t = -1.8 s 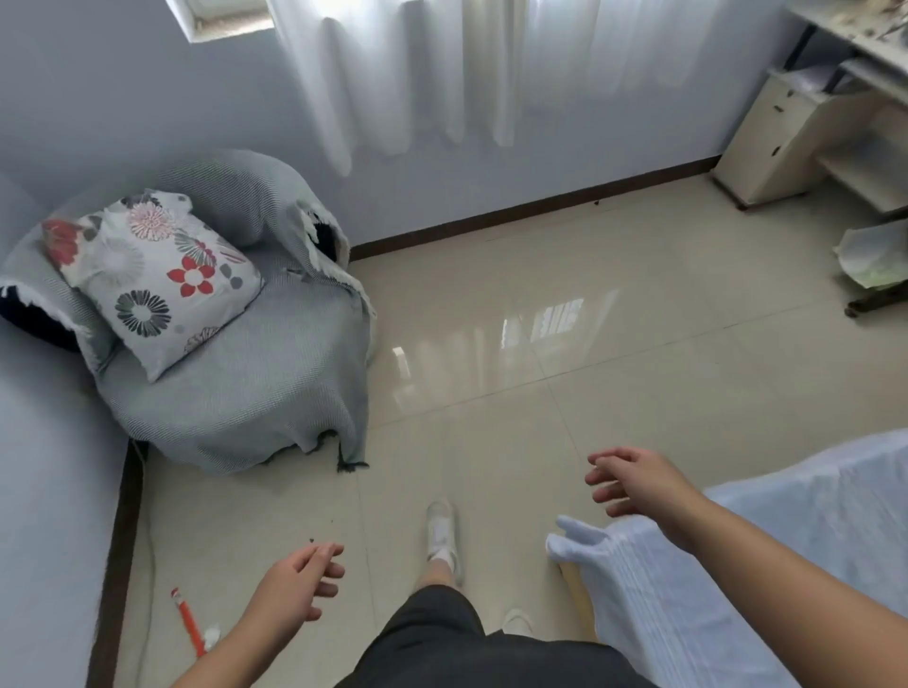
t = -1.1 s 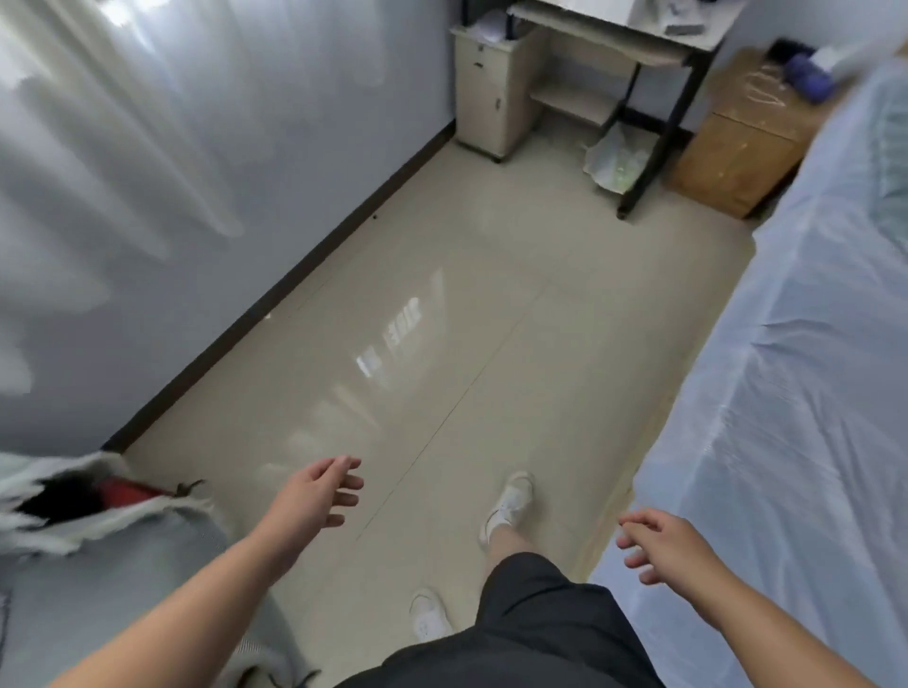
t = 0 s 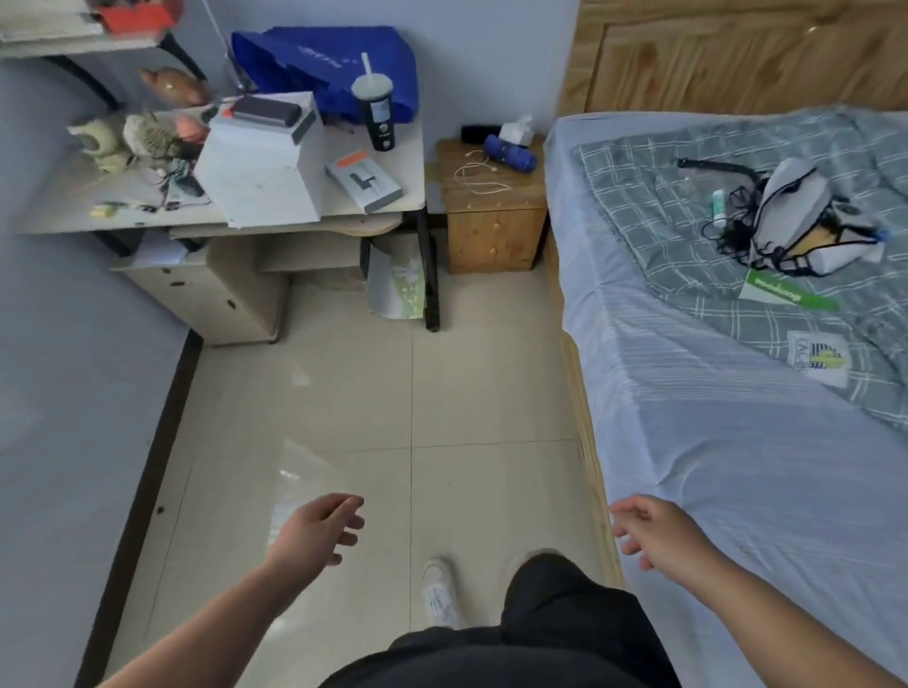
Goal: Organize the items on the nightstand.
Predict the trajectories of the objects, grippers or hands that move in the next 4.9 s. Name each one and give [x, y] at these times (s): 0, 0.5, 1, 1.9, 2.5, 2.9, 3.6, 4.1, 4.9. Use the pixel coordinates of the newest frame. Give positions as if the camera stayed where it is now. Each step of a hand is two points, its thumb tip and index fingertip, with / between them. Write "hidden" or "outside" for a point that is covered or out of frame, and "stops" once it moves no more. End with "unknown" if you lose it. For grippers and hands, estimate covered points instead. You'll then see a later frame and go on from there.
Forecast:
white tissue pack: [516, 132] [516, 132] [516, 132] [516, 132] [516, 132] [516, 132] [513, 140] [510, 138] [535, 121]
gray and black glasses case: [480, 133] [480, 133] [480, 133] [480, 133] [480, 133] [480, 133] [484, 125] [486, 130] [517, 98]
left hand: [352, 505]/[363, 508] [411, 303]/[419, 308] [417, 249]/[422, 255] [478, 102]/[482, 106] [479, 105]/[484, 111] [487, 132]/[493, 138] [478, 124]/[477, 122] [484, 138]/[480, 132] [520, 113]/[506, 111]
right hand: [619, 518]/[611, 515] [637, 379]/[630, 382] [592, 204]/[585, 202] [604, 126]/[600, 129] [555, 94]/[550, 96] [533, 127]/[533, 133] [503, 133]/[522, 137] [501, 138]/[518, 131] [526, 123]/[544, 117]

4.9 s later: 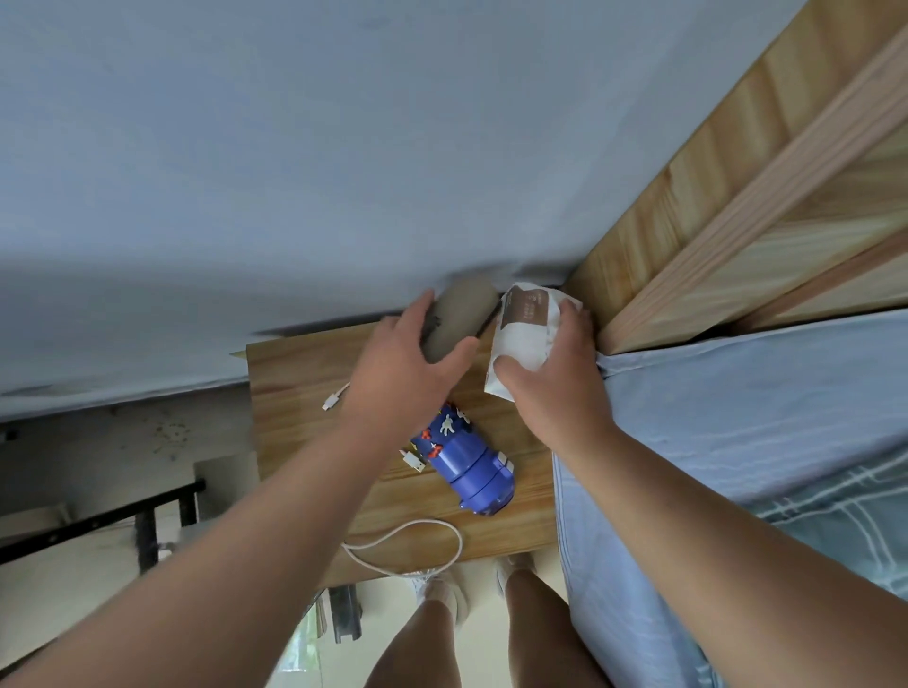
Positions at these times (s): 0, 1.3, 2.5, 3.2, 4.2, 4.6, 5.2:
blue water bottle: [451, 447] [451, 447] [426, 378] [409, 344] [366, 376] stops
white tissue pack: [528, 335] [520, 331] [538, 353] stops
gray and black glasses case: [457, 321] [476, 360] [465, 402] stops
white charging cable: [402, 532] [402, 532] [402, 532] [402, 532] [378, 569] hidden hidden
left hand: [473, 338]/[428, 287] [477, 354]/[459, 351] [416, 417]/[402, 348] [450, 376]/[420, 340] [335, 560]/[354, 570] unknown
right hand: [497, 358]/[555, 300] [506, 372]/[539, 309] [453, 443]/[497, 367] [481, 473]/[487, 434] [385, 527]/[387, 544] unknown

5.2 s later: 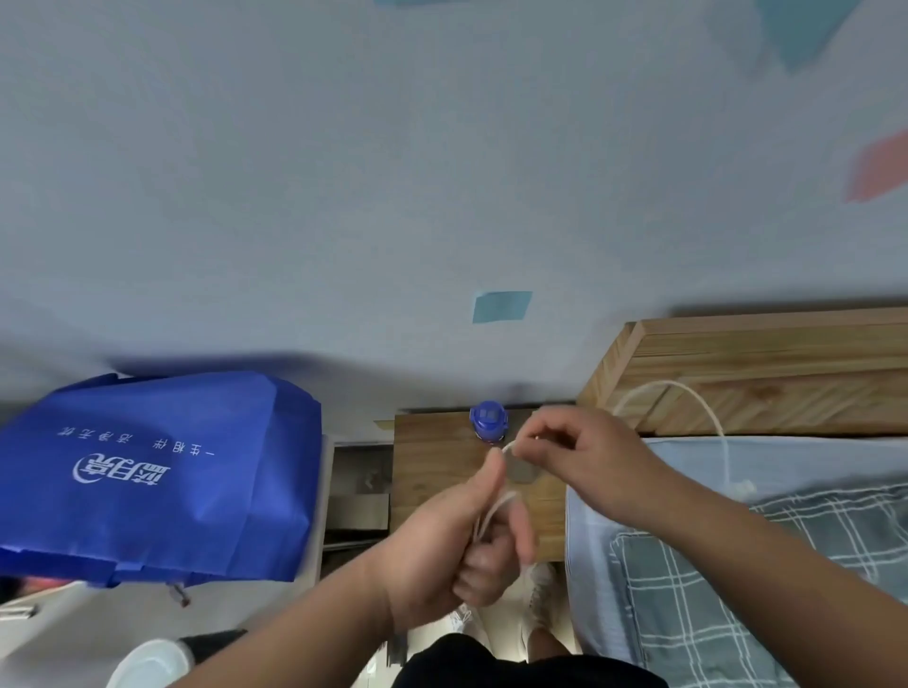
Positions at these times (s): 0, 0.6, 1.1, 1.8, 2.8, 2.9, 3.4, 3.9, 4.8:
white charging cable: [502, 489] [503, 475] [491, 480] [511, 483] [523, 509] [524, 492] [521, 496] [524, 521] [526, 474]
left hand: [503, 444]/[534, 541] [513, 446]/[509, 549] [510, 451]/[478, 508] [509, 435]/[512, 540] [527, 431]/[499, 505] [517, 413]/[504, 495] [508, 429]/[513, 468] [531, 457]/[534, 502] [532, 463]/[545, 462]
right hand: [506, 442]/[518, 461] [514, 444]/[543, 449] [505, 478]/[533, 489] [513, 461]/[529, 474] [546, 465]/[520, 495] [536, 448]/[506, 464] [515, 443]/[505, 449] [522, 468]/[510, 475] [548, 469]/[525, 430]

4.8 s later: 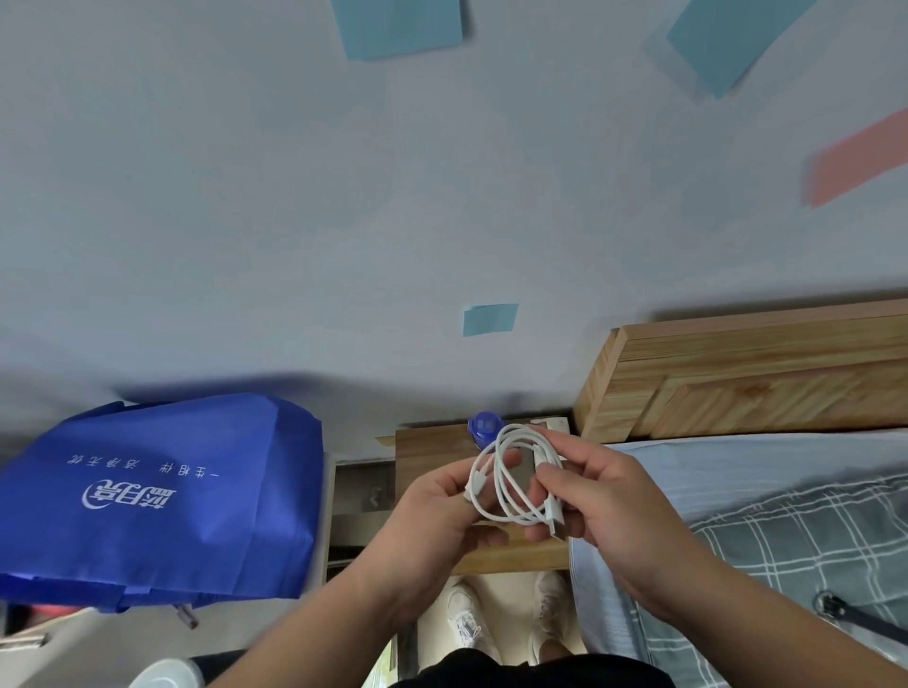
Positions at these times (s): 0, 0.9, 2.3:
white charging cable: [515, 478] [524, 496] [476, 472]
left hand: [516, 466]/[531, 465] [524, 474]/[538, 487] [465, 467]/[466, 469]
right hand: [534, 472]/[510, 436] [532, 469]/[513, 436] [579, 655]/[570, 653]

